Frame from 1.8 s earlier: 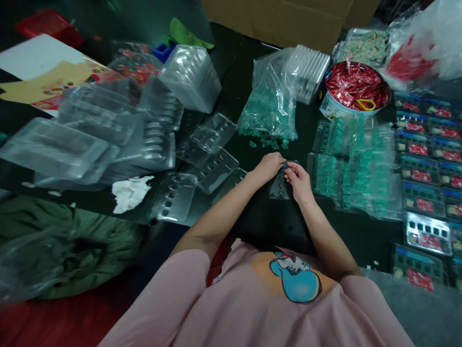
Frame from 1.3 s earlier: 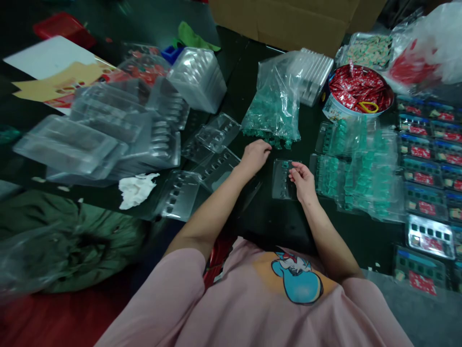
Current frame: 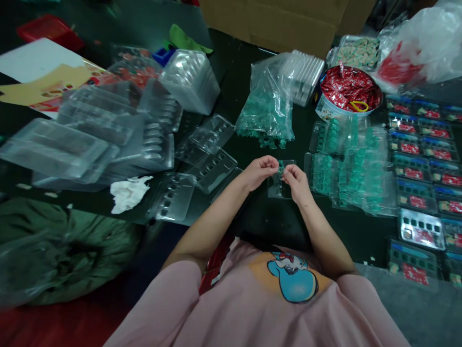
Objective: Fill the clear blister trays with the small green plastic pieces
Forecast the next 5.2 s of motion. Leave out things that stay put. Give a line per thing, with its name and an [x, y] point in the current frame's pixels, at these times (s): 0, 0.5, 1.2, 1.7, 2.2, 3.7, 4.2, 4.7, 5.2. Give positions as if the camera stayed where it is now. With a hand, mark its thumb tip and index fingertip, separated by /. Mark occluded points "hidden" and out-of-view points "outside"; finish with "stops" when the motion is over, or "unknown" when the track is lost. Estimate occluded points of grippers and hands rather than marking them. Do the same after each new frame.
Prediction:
left hand: [279, 170]/[276, 167] [284, 170]/[286, 163] [281, 172]/[285, 169] [279, 171]/[284, 169] [277, 171]/[279, 171] [277, 171]/[277, 169] [278, 171]/[281, 170] [283, 172]/[282, 171] [278, 173]/[279, 173]
right hand: [283, 170]/[284, 173] [285, 167]/[286, 170] [293, 166]/[293, 166] [285, 172]/[278, 167] [284, 170]/[277, 167] [282, 169]/[278, 167] [285, 169]/[283, 166] [286, 170]/[285, 166] [284, 172]/[288, 170]

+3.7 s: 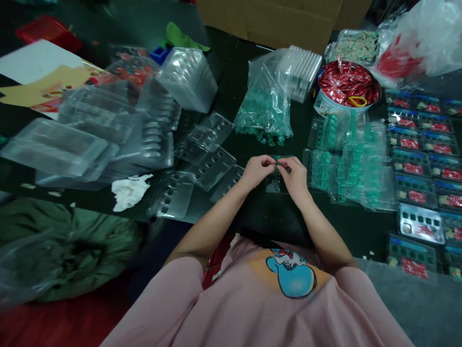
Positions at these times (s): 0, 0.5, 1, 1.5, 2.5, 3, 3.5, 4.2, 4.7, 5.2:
left hand: [275, 168]/[275, 166] [276, 167]/[279, 166] [281, 168]/[280, 167] [276, 169]/[277, 169] [275, 174]/[274, 171] [279, 173]/[279, 170] [280, 175]/[277, 173] stops
right hand: [280, 166]/[276, 163] [283, 166]/[281, 162] [284, 166]/[283, 162] [282, 168]/[286, 166] [277, 175]/[275, 178] [283, 176]/[284, 179] [285, 175]/[285, 177] [283, 177]/[291, 175] [282, 176]/[285, 173] [277, 178]/[279, 178]

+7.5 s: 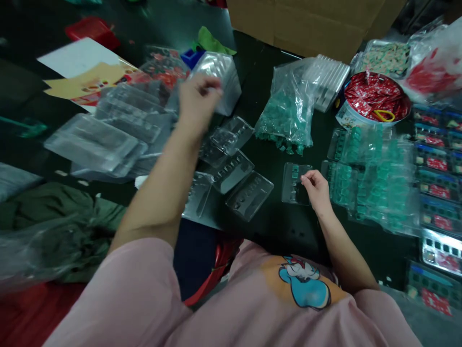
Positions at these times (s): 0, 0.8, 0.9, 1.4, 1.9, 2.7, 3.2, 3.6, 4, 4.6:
small green plastic piece: hidden [290, 158] [293, 160] [295, 170] [297, 172] [298, 177] [295, 180] [294, 180] hidden hidden
small green plastic piece: hidden hidden hidden hidden hidden hidden hidden hidden [288, 148] [297, 172]
left hand: [223, 97]/[224, 88] [290, 160]/[289, 154] [293, 162]/[292, 157] [295, 170]/[296, 167] [295, 171]/[293, 163] [297, 179]/[298, 176] [288, 181]/[296, 179] [288, 183]/[295, 180] [284, 156]/[290, 151] [291, 173]/[298, 173]
right hand: [302, 177]/[303, 180] [292, 163]/[291, 163] [296, 166]/[294, 166] [297, 175]/[298, 172] [303, 175]/[303, 179] [301, 179]/[299, 179] [301, 182]/[295, 179] [298, 183]/[293, 178] [297, 185]/[292, 181] [302, 176]/[297, 169]

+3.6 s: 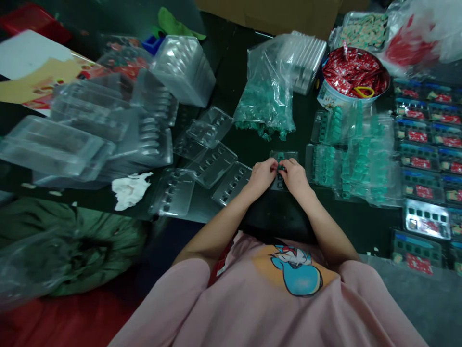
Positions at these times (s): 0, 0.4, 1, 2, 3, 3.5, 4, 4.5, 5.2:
small green plastic piece: hidden [269, 136] [279, 159] [278, 193] [282, 156] [281, 178] [283, 174] [282, 174] hidden
left hand: [273, 171]/[280, 168] [266, 144]/[272, 139] [273, 160]/[280, 159] [276, 194]/[274, 193] [277, 157]/[282, 152] [274, 180]/[281, 177] [276, 175]/[281, 172] [276, 176]/[281, 174] [271, 150]/[275, 147]
right hand: [283, 170]/[278, 166] [283, 173]/[277, 169] [285, 161]/[279, 156] [278, 197]/[281, 197] [286, 154]/[284, 153] [286, 178]/[283, 177] [289, 174]/[283, 173] [289, 173]/[283, 173] [285, 177]/[280, 173]

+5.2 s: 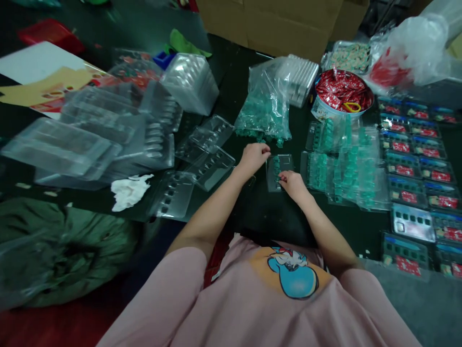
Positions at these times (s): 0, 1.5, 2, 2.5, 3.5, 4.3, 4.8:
clear blister tray: [279, 173] [280, 170] [282, 170] [279, 168] [278, 168] [293, 210] [342, 226]
small green plastic piece: [269, 151] [280, 183] [281, 184] [278, 177] [277, 178] hidden hidden
left hand: [268, 155]/[272, 152] [278, 185]/[281, 183] [278, 187]/[282, 184] [276, 177]/[279, 176] [272, 178]/[274, 181] [289, 207]/[291, 195] [298, 229]/[302, 221]
right hand: [281, 181]/[277, 177] [284, 183]/[279, 183] [286, 185]/[279, 181] [281, 178]/[275, 174] [282, 178]/[276, 174] [309, 233]/[301, 232] [352, 258]/[343, 253]

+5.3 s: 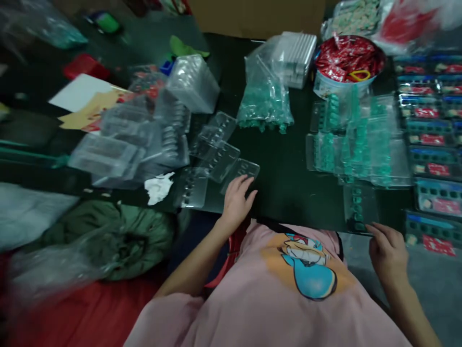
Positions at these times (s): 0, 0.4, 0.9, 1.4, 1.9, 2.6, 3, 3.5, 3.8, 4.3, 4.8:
clear blister tray: [240, 177] [261, 180] [288, 182] [267, 170] [282, 165] stops
clear blister tray: [219, 161] [219, 161] [219, 161] [219, 161] [227, 159] [254, 167] [250, 165] stops
small green plastic piece: hidden hidden hidden hidden [280, 131] [281, 141] [278, 146] [278, 149] [278, 149] [280, 147] [286, 146]
left hand: [256, 190]/[256, 179] [266, 197]/[270, 194] [285, 199]/[290, 200] [270, 181]/[272, 173] [241, 168]/[234, 152] [268, 158]/[266, 150] [278, 150]/[277, 144] [276, 152]/[277, 150] [275, 152]/[277, 152] [279, 143]/[279, 146] [285, 150]/[288, 143]
right hand: [375, 238]/[365, 223] [329, 222]/[318, 218] [299, 202]/[293, 198] [282, 170]/[277, 173] [281, 135]/[277, 130] [281, 142]/[280, 141] [280, 148]/[279, 146] [278, 151]/[279, 148] [280, 151]/[280, 149] [283, 147]/[280, 149] [302, 136]/[301, 137]

